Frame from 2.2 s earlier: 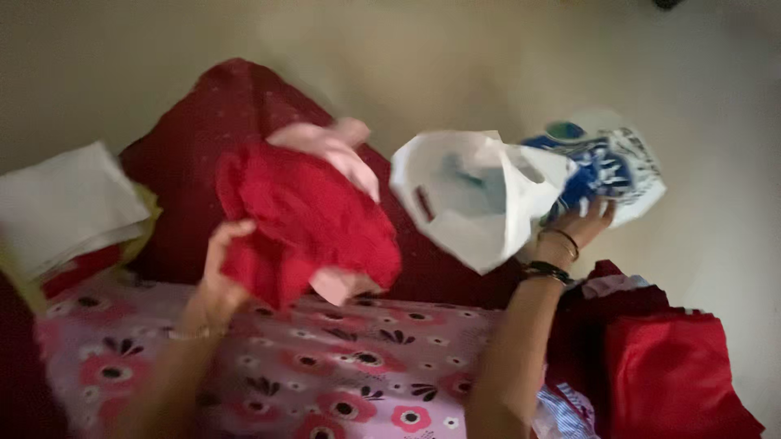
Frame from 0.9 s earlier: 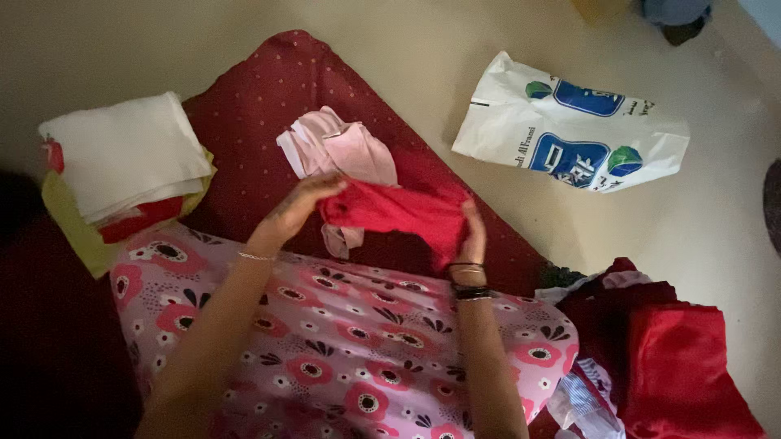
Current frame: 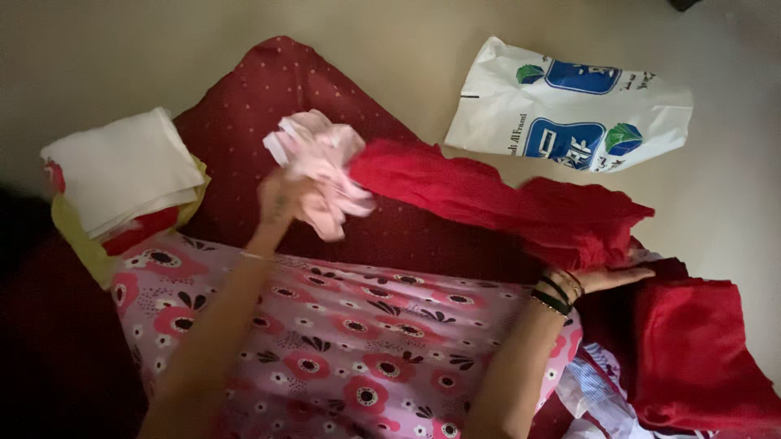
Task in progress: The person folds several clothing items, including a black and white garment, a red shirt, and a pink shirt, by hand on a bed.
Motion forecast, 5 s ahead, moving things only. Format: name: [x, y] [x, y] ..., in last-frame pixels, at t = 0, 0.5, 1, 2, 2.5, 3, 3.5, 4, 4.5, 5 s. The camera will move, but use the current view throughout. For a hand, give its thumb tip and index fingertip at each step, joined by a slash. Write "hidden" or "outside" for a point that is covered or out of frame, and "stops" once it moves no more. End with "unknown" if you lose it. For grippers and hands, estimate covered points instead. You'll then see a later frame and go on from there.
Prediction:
red shirt: [512, 207] [480, 198] [536, 225] [401, 172] [376, 148] [398, 53] [363, 140] [397, 160] [380, 155] [389, 148]
light pink garment: [320, 168] [144, 153] [120, 162] stops
left hand: [301, 173]/[306, 173] [139, 148]/[81, 131] [404, 226]/[411, 202] [359, 150]/[383, 140] [123, 17]/[124, 23] unknown
right hand: [653, 271]/[644, 224] [574, 209]/[536, 192] [683, 284]/[664, 239] [389, 241]/[402, 209] [556, 237]/[588, 203] [601, 5]/outside [503, 214]/[496, 198] [453, 232]/[486, 222] [486, 209]/[494, 203] [484, 213]/[494, 193]

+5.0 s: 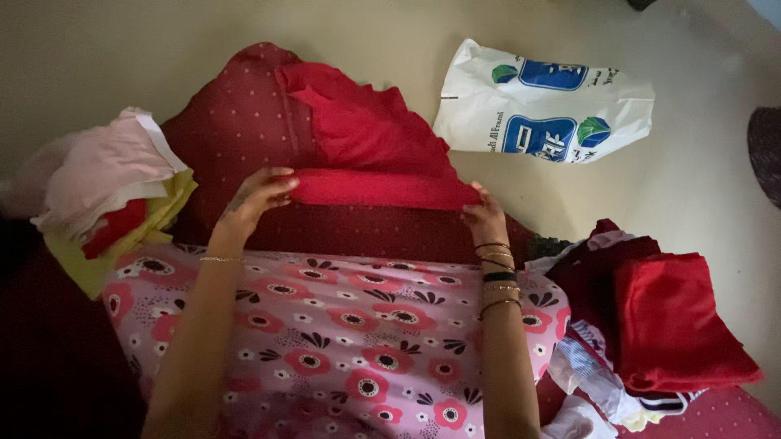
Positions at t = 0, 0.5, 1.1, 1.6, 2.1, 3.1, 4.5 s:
red shirt: [372, 149] [369, 153] [369, 152] [374, 152] [374, 155] [363, 164] [380, 71]
left hand: [290, 183]/[289, 176] [296, 210]/[290, 181] [283, 206]/[291, 183] [283, 200]/[290, 186] [286, 184]/[273, 177] [252, 198]/[261, 184] [34, 60]/[67, 43]
right hand: [469, 206]/[477, 187] [467, 206]/[467, 195] [464, 210]/[464, 194] [481, 198]/[477, 198] [487, 201]/[483, 194] [466, 214]/[471, 204] [661, 134]/[642, 118]

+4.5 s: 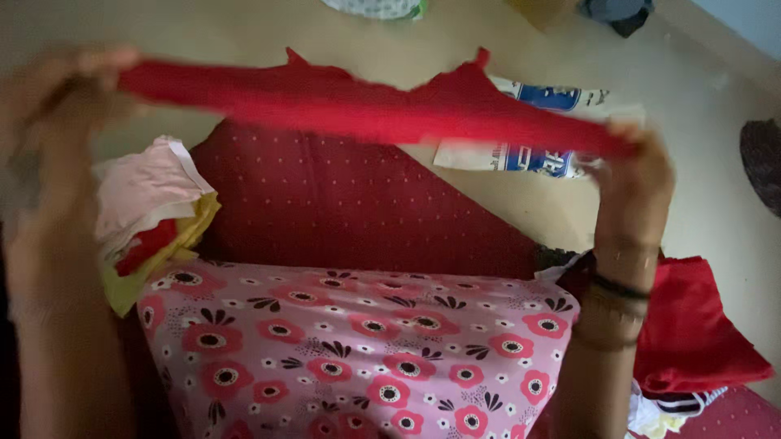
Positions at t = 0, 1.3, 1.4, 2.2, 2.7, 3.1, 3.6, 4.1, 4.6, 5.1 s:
red shirt: [378, 107] [374, 175] [360, 220] [381, 67] [353, 234] [348, 216] [344, 208] [334, 191] [343, 192] [347, 195]
left hand: [78, 109]/[104, 94] [95, 209]/[107, 186] [136, 261]/[159, 245] unknown
right hand: [638, 153]/[619, 140] [566, 252]/[562, 235] [558, 297]/[553, 278] [613, 132]/[616, 120] [514, 317]/[507, 297] [457, 210]/[456, 211] [428, 177]/[435, 173] [438, 145]/[447, 148] [490, 155]/[476, 157] [461, 172]/[465, 170]

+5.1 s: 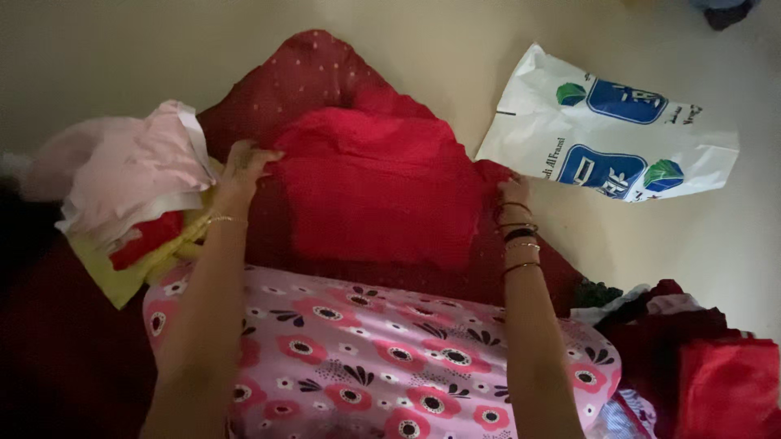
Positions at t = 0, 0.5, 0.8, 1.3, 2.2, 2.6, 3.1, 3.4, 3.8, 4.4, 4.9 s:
red shirt: [378, 183] [376, 184] [376, 177] [415, 184] [387, 165] [392, 174] [384, 214] [386, 216] [378, 217] [386, 219] [396, 204]
left hand: [278, 143]/[251, 139] [261, 135]/[234, 133] [235, 107]/[215, 98] [370, 235]/[371, 224] [368, 140]/[355, 122] [366, 142]/[368, 136] [346, 190]/[348, 187] [362, 211]/[322, 166] [347, 220]/[330, 188] [360, 206]/[362, 181] [364, 220]/[355, 194]
right hand: [504, 173]/[507, 171] [503, 196]/[518, 177] [510, 202]/[522, 179] [505, 204]/[528, 170] [438, 169]/[438, 159] [431, 142]/[438, 130] [444, 228]/[432, 219] [383, 235]/[400, 196] [423, 235]/[451, 213] [441, 227]/[446, 215] [436, 235]/[462, 205]

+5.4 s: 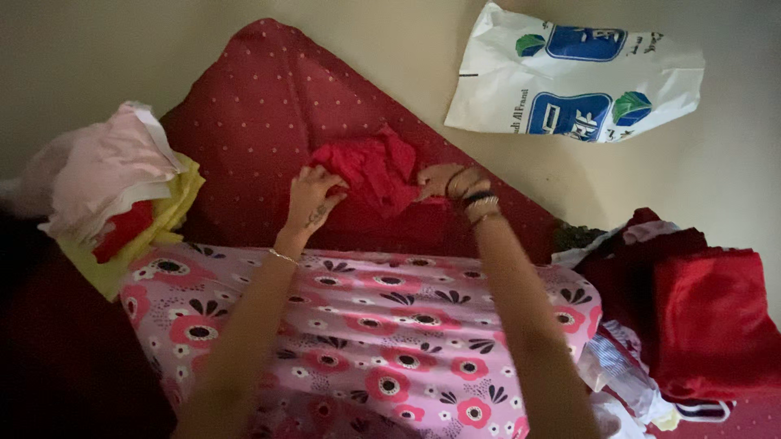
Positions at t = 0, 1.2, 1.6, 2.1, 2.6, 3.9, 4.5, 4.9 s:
red shirt: [369, 177] [373, 161] [354, 157] [361, 151] [369, 152] [381, 216] [381, 189] [383, 188]
left hand: [344, 198]/[343, 186] [355, 198]/[349, 176] [248, 173]/[246, 170] [315, 177]/[302, 149] [309, 175]/[294, 164] [286, 247]/[286, 238] [316, 213]/[295, 217] [314, 222]/[310, 214]
right hand: [421, 198]/[426, 187] [429, 196]/[440, 184] [455, 195]/[464, 191] [448, 154]/[454, 142] [444, 171]/[466, 159] [508, 237]/[511, 238] [452, 224]/[471, 206] [463, 225]/[476, 213]

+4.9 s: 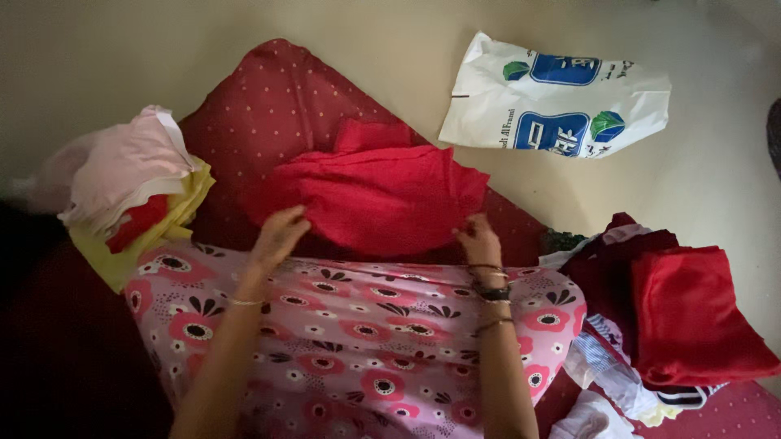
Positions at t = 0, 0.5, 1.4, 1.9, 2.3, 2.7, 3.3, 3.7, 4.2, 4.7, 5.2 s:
red shirt: [378, 195] [385, 197] [331, 205] [356, 130] [364, 136] [364, 180] [356, 192] [355, 197] [357, 196] [355, 206] [394, 196]
left hand: [310, 226]/[306, 219] [236, 157]/[229, 148] [286, 172]/[290, 166] [203, 63]/[199, 61] [266, 172]/[254, 169] [283, 234]/[285, 225] [279, 196]/[254, 183] [295, 210]/[296, 216] [274, 192]/[252, 186] [273, 219]/[267, 197] [424, 211]/[400, 181]
right hand: [455, 231]/[468, 221] [546, 179]/[555, 159] [363, 180]/[368, 181] [486, 120]/[491, 80] [473, 169]/[474, 159] [441, 228]/[441, 210] [444, 183]/[456, 164] [439, 198]/[463, 196] [454, 201]/[461, 196] [429, 211]/[455, 207] [432, 205]/[442, 197]

